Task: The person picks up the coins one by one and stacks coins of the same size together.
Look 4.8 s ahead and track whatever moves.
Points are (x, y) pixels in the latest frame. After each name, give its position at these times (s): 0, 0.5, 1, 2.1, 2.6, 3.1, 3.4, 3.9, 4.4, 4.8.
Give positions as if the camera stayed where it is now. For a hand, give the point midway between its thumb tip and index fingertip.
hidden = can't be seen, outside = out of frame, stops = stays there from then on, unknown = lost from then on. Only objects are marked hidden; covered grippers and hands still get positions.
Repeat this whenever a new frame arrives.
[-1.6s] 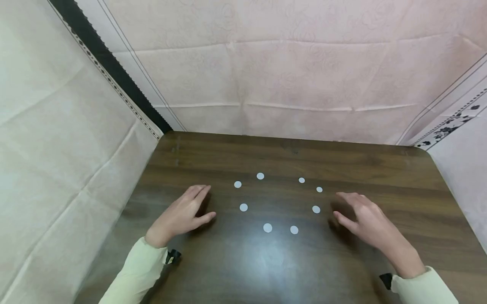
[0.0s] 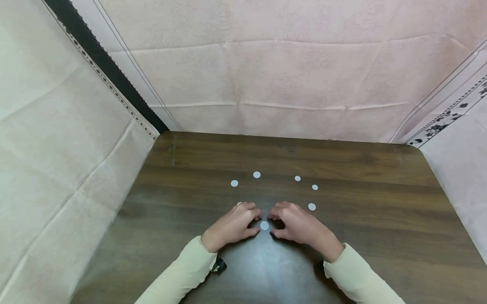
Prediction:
left hand: (258, 225) (260, 227) (260, 228) (238, 209) (239, 209) (238, 209) (239, 208) (236, 209) (239, 209) (242, 210)

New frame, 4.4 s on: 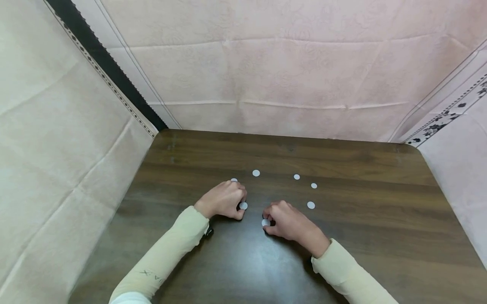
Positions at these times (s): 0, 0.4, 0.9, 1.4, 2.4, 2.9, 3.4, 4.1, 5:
large silver coin: (243, 206) (247, 207) (252, 212) (257, 218) (263, 223) (265, 223) stops
left hand: (238, 207) (242, 208) (247, 213) (251, 220) (257, 225) (258, 225) stops

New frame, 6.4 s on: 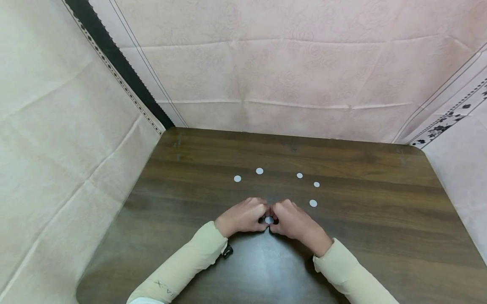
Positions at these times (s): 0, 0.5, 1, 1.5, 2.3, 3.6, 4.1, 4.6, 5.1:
left hand: (263, 223) (263, 222) (261, 221) (256, 211) (232, 182) (237, 180) stops

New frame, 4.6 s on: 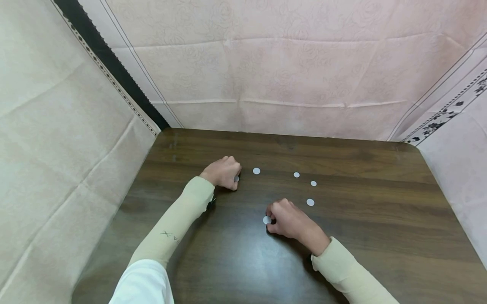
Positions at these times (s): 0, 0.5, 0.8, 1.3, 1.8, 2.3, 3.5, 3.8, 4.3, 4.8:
silver coin: (236, 179) (237, 179) (238, 179) (239, 183) (237, 190) (236, 199) (237, 220) stops
left hand: (232, 180) (233, 180) (235, 181) (236, 184) (233, 192) (232, 200) (233, 220) stops
right hand: (269, 222) (269, 222) (269, 222) (269, 223) (268, 223) (268, 223) (268, 224) (269, 223) (272, 214) (273, 190)

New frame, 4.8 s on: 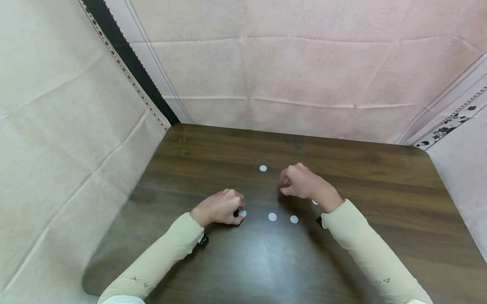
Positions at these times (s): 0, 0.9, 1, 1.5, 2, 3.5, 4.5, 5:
silver coin: (263, 168) (263, 168) (263, 168) (262, 169) (260, 169) (260, 190) (251, 211) (245, 213)
right hand: (279, 187) (263, 172) (262, 171) (263, 169) (259, 170) (261, 191) (252, 214) (249, 216)

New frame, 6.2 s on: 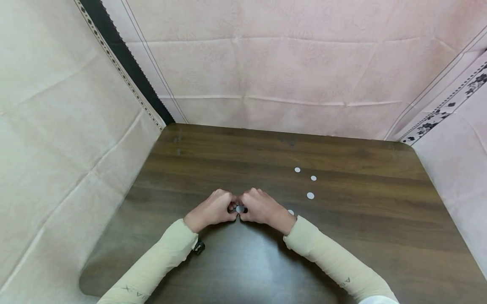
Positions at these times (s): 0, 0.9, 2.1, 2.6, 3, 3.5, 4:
right hand: (243, 213) (245, 211) (242, 210) (266, 192) (286, 192) (290, 210) (290, 213)

